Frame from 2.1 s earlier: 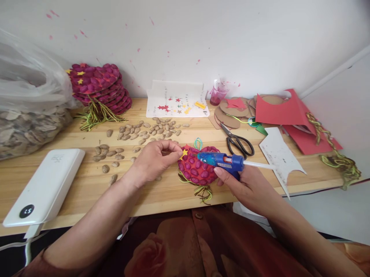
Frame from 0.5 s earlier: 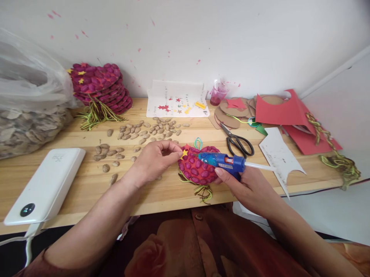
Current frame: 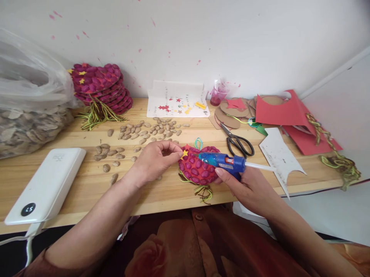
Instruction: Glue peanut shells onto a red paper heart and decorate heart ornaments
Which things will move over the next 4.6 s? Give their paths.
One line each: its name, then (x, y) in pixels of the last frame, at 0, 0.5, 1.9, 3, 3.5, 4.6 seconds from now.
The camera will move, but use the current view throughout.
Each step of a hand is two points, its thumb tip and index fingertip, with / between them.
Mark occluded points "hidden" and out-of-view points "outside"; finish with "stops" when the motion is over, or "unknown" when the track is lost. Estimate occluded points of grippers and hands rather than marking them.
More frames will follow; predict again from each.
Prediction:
blue hot glue gun: (225, 162) hidden (235, 158) stops
small yellow star: (185, 153) (185, 153) (196, 156) (196, 155) hidden (197, 155)
left hand: (186, 153)/(181, 157) (186, 154)/(181, 157) (190, 154)/(188, 159) (186, 153)/(186, 155) (180, 159)/(195, 157) (181, 161)/(192, 155)

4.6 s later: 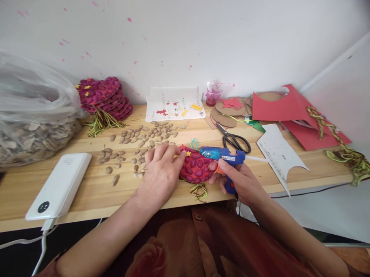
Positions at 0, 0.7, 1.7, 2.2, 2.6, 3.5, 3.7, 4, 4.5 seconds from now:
blue hot glue gun: (226, 157) (226, 157) (226, 157) (225, 157) (225, 157) (237, 156) (242, 154) stops
left hand: (176, 161)/(186, 155) (179, 162)/(190, 157) (174, 162)/(187, 154) (159, 165)/(176, 158) (161, 165)/(176, 159) (161, 156)/(171, 142) (162, 144)/(166, 139) (161, 122)/(161, 124) (176, 108)/(178, 112)
right hand: (217, 161)/(212, 170) (216, 161)/(212, 169) (216, 160)/(211, 168) (217, 161)/(213, 168) (216, 161)/(212, 168) (230, 156)/(222, 165) (236, 154)/(227, 162) (237, 154)/(228, 161) (236, 154)/(226, 163)

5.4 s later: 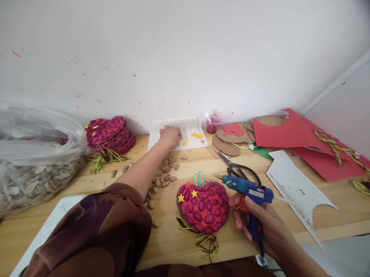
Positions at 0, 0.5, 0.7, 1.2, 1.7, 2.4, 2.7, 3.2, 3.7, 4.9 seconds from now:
blue hot glue gun: (251, 192) (251, 192) (251, 193) (253, 208) (234, 226) (222, 233) (220, 232) stops
small yellow star: hidden hidden (185, 138) (184, 180) (172, 221) (174, 221) stops
left hand: (178, 138)/(180, 139) (177, 138)/(179, 137) (183, 137)/(183, 138) (184, 180)/(180, 183) (170, 218)/(167, 222) (173, 219)/(170, 222) (173, 218)/(171, 222) stops
right hand: (242, 196)/(234, 205) (242, 196)/(234, 204) (242, 197)/(234, 204) (242, 213)/(232, 217) (225, 239)/(230, 259) (214, 246)/(214, 247) (212, 245)/(209, 240) (212, 243)/(213, 245) (211, 244)/(213, 248) (211, 242)/(218, 251)

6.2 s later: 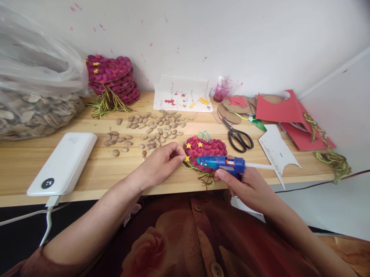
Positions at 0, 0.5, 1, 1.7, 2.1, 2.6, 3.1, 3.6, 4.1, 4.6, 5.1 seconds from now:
blue hot glue gun: (224, 164) (241, 154) (244, 152) (243, 152) (242, 152) (242, 152) (242, 152) (243, 151) stops
left hand: (187, 156)/(184, 160) (188, 154)/(187, 158) (187, 153)/(187, 156) (187, 154)/(186, 156) (186, 154)/(186, 156) (179, 159)/(193, 157) (179, 162)/(193, 157) (179, 154)/(189, 148) (178, 106)/(179, 110) (177, 107)/(175, 109) (187, 104)/(189, 105)
right hand: (218, 170)/(215, 177) (233, 155)/(226, 164) (239, 152)/(231, 160) (237, 152)/(229, 160) stops

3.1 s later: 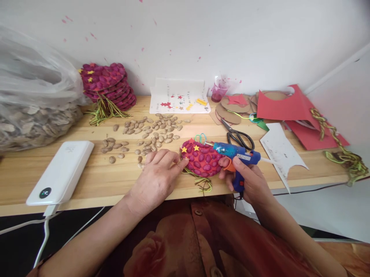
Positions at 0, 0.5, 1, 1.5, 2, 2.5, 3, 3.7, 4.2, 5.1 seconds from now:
left hand: (175, 167)/(188, 162) (173, 159)/(184, 153) (173, 110)/(174, 113) (171, 110)/(171, 112) (183, 106)/(186, 107) (181, 106)/(184, 108) (182, 107)/(185, 109) (185, 107)/(189, 109) (189, 110)/(194, 109) (201, 107)/(199, 103)

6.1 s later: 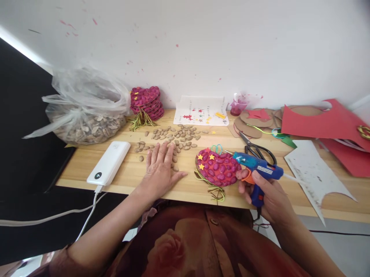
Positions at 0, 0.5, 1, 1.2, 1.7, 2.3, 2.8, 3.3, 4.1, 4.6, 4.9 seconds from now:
blue hot glue gun: (261, 168) (261, 167) (261, 168) (261, 169) (261, 169) (262, 163) (260, 170) (260, 173) (255, 174) (249, 177) (249, 179)
small yellow star: (214, 133) (214, 133) (214, 133) (214, 133) (220, 145) (232, 166) (234, 171) (236, 177) (201, 159) (202, 158) (203, 161)
left hand: (183, 170)/(173, 144) (184, 150)/(175, 128) (208, 130)/(209, 131) (210, 130)/(211, 131) (210, 130)/(211, 131) (224, 164)/(224, 167) (229, 173)/(229, 178) (239, 180)/(235, 185) (201, 162)/(197, 164) (201, 164)/(200, 167) (202, 165)/(201, 167)
right hand: (250, 171)/(243, 175) (251, 171)/(242, 174) (253, 171)/(242, 176) (253, 172)/(242, 177) (253, 171)/(243, 177) (242, 168)/(241, 167) (239, 174)/(237, 180) (240, 177)/(237, 178) (246, 179)/(246, 198) (241, 182)/(246, 198) (241, 184)/(247, 197)

